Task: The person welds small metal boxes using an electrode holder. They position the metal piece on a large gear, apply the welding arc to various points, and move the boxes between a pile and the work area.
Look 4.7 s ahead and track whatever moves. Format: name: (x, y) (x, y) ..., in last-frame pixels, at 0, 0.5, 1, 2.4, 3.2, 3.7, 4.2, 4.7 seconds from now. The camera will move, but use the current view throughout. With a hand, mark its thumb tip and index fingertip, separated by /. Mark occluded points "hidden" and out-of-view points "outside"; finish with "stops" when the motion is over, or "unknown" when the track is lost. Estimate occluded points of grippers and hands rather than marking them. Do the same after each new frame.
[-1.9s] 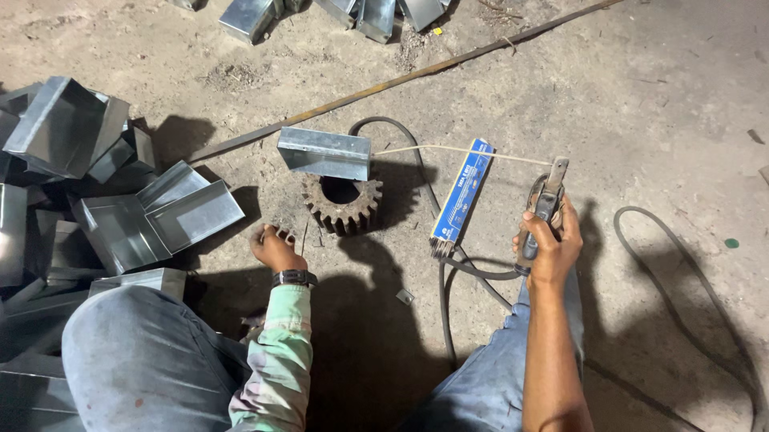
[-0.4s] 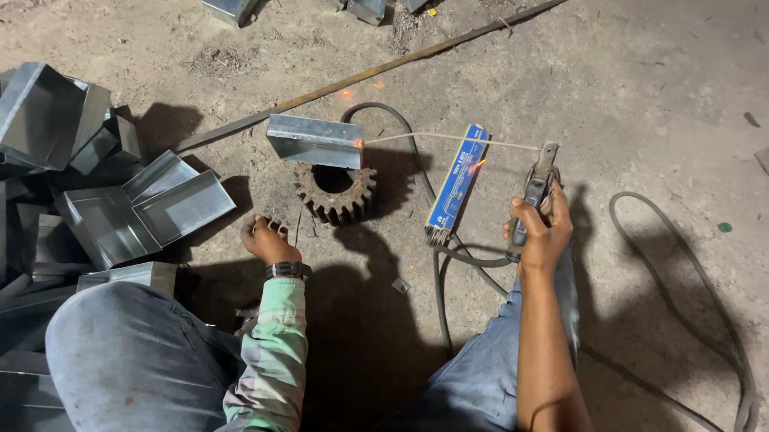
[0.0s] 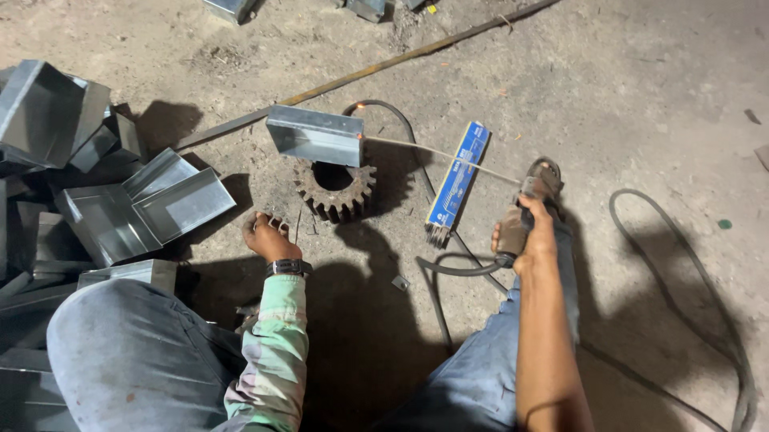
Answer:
electrode holder with welding rod: (524, 214) (534, 194) (529, 220) (537, 182) (535, 186) (533, 186) (549, 185) (555, 184)
small galvanized metal box: (315, 136) (318, 141) (320, 141) (315, 138) (315, 138) (315, 138) (308, 138) (305, 109)
left hand: (261, 217)/(256, 215) (286, 138)/(288, 148) (301, 129)/(300, 140) (257, 191)/(257, 193) (263, 195)/(265, 201) (269, 194)/(272, 199) (284, 136)/(277, 139) (280, 94)/(279, 86)
right hand: (524, 196)/(511, 211) (515, 205)/(534, 181) (532, 195)/(516, 213) (524, 197)/(547, 164) (521, 201)/(539, 170) (522, 201)/(533, 174) (534, 196)/(545, 171) (542, 195)/(553, 171)

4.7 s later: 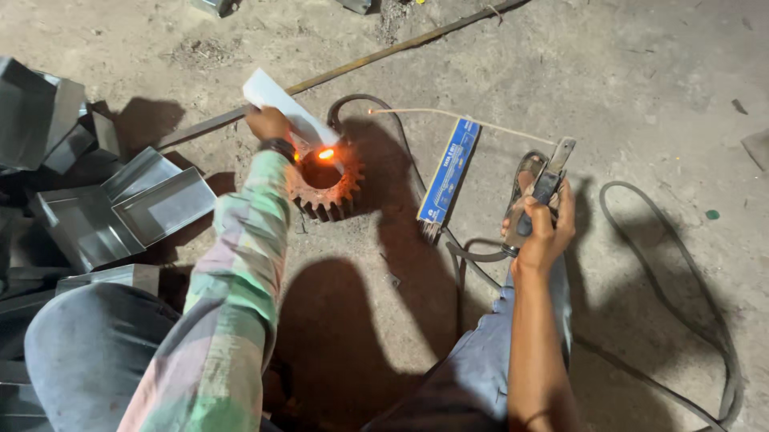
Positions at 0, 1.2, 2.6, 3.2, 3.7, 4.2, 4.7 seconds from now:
electrode holder with welding rod: (544, 188) (530, 185) (543, 188) (531, 185) (525, 180) stops
small galvanized metal box: (290, 112) (302, 143) (306, 145) (299, 171) (301, 144) (301, 135) (297, 135)
left hand: (264, 96)/(263, 88) (236, 116)/(234, 105) (300, 135)/(281, 108) (316, 204)/(313, 197) (281, 139)/(281, 135) (269, 133)/(270, 141) (233, 184)/(224, 182)
right hand: (531, 200)/(542, 174) (514, 205)/(541, 166) (525, 200)/(545, 169) (517, 201)/(539, 165) (512, 202)/(533, 163) stops

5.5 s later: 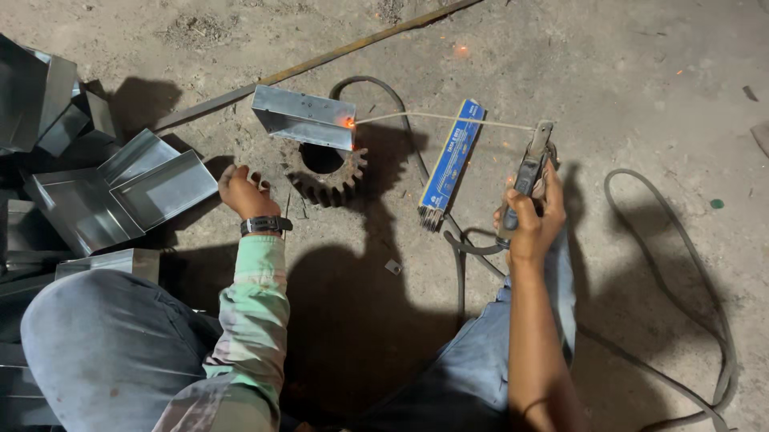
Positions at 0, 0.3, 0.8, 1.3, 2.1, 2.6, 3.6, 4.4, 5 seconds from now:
electrode holder with welding rod: (530, 172) (528, 178) (508, 191) (557, 187) (540, 178) (537, 177) (537, 180) (553, 179) (551, 181)
left hand: (243, 169)/(232, 166) (258, 150)/(250, 147) (292, 97)/(293, 105) (290, 93)/(293, 102) (259, 181)/(252, 180) (265, 184)/(257, 184) (265, 187)/(262, 186) (275, 120)/(272, 128) (276, 104)/(260, 102)
right hand: (514, 193)/(540, 154) (522, 191)/(524, 175) (487, 212)/(530, 162) (580, 171)/(551, 179) (525, 198)/(561, 161) (521, 200)/(549, 162) (520, 199)/(535, 166) (535, 197)/(553, 165) (535, 197)/(555, 163)

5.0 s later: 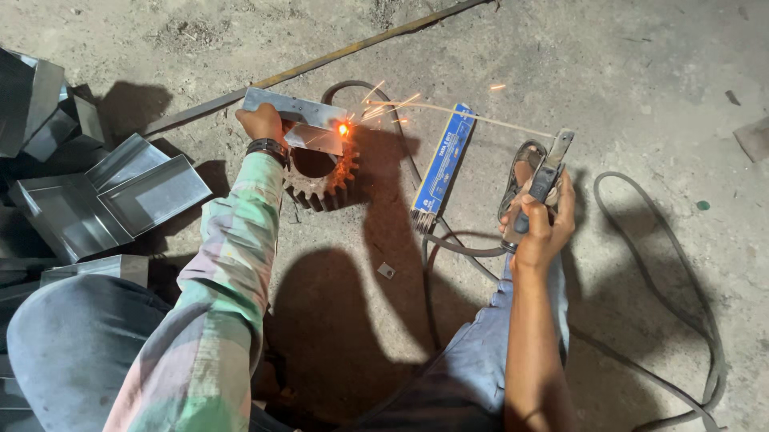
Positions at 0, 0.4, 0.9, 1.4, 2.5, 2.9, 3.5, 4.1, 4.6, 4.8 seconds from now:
electrode holder with welding rod: (544, 181) (547, 181) (532, 180) (521, 181) (526, 183) (549, 186) (571, 204) (562, 197) stops
small galvanized metal box: (297, 120) (298, 106) (300, 144) (293, 144) (293, 144) (297, 149) (302, 120) hidden hidden hidden
small galvanized metal box: (156, 194) (156, 194) (156, 194) (156, 194) (156, 194) (156, 194) (156, 194) (156, 194) (166, 194) (180, 198)
left hand: (266, 106)/(250, 104) (286, 86)/(288, 72) (317, 125)/(321, 117) (196, 109)/(197, 105) (203, 108)/(202, 108) (302, 142)/(285, 108) (290, 103)/(288, 86) (241, 193)/(222, 191) (235, 220)/(237, 217) (243, 192)/(238, 192)
right hand: (528, 198)/(548, 163) (528, 201)/(557, 163) (515, 203)/(549, 162) (505, 202)/(538, 163) (509, 206)/(546, 159) (526, 204)/(564, 165) (555, 215)/(573, 188) (547, 209)/(577, 182) (552, 207)/(566, 189) (547, 208)/(560, 186)

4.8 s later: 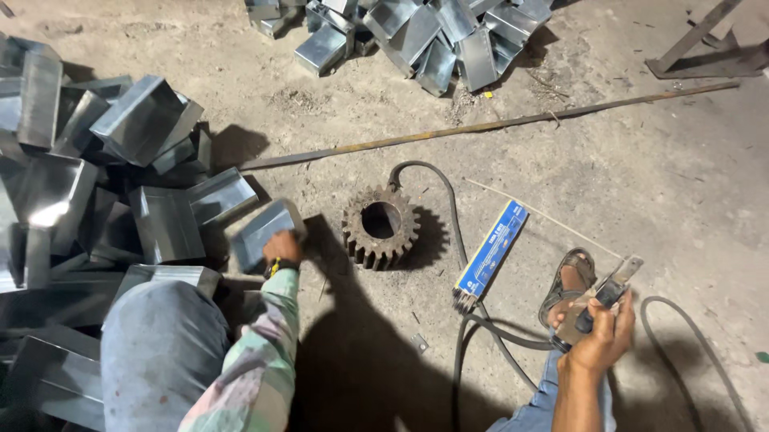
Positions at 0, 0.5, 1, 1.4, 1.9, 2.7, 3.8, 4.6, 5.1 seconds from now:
electrode holder with welding rod: (608, 294) (590, 289) (578, 281) (573, 280) (572, 275) (570, 276) (587, 279) (573, 273) (568, 272)
small galvanized metal box: (264, 235) (382, 201) (372, 195) (372, 195) (372, 195) (372, 195) (371, 185) (376, 207) (376, 207)
left hand: (297, 237)/(293, 236) (347, 168)/(348, 171) (306, 228)/(304, 227) (300, 233)/(297, 233) (300, 234)/(296, 231) (302, 235)/(300, 234) (361, 167)/(360, 155) (340, 168)/(338, 169) (322, 168)/(319, 173)
right hand: (594, 303)/(609, 283) (576, 304)/(607, 274) (561, 301)/(593, 269) (559, 298)/(592, 265) (555, 294)/(590, 260) (553, 294)/(586, 256) (571, 295)/(601, 263) (556, 291)/(590, 262) (550, 289)/(581, 258)

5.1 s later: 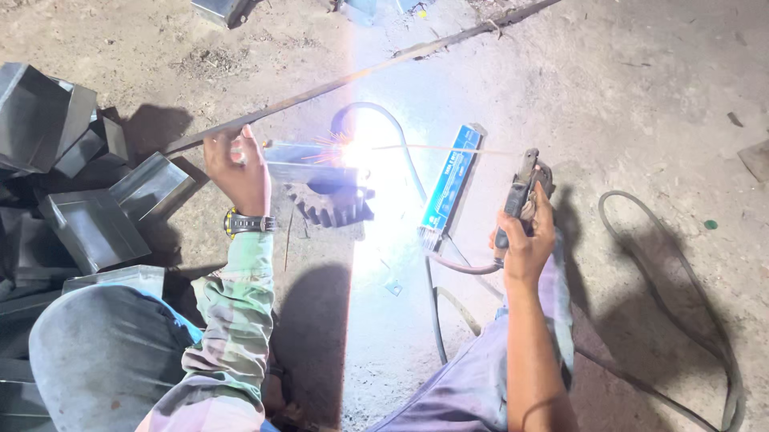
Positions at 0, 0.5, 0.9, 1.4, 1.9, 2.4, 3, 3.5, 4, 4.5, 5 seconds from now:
electrode holder with welding rod: (518, 197) (517, 199) (517, 197) (515, 198) (545, 203) (538, 201) (523, 200) (505, 203) (501, 196) stops
small galvanized metal box: (312, 163) (312, 163) (312, 163) (312, 163) (319, 168) (314, 192) (304, 167) (309, 150) stops
left hand: (245, 129)/(243, 135) (251, 133)/(249, 137) (251, 136)/(249, 137) (257, 134)/(255, 134) (321, 166)/(306, 131) (311, 225)/(314, 213) (299, 151)/(302, 152) (298, 145)/(291, 149) (245, 175)/(234, 177) (246, 180)/(235, 181) (251, 179)/(238, 181)
right hand: (502, 217)/(530, 180) (502, 222)/(532, 178) (504, 221)/(534, 183) (502, 222)/(525, 184) (527, 218)/(551, 184) (522, 217)/(552, 183) (508, 221)/(536, 182) (493, 223)/(526, 186) (489, 220)/(521, 180) (491, 222)/(520, 185) (487, 221)/(510, 179)

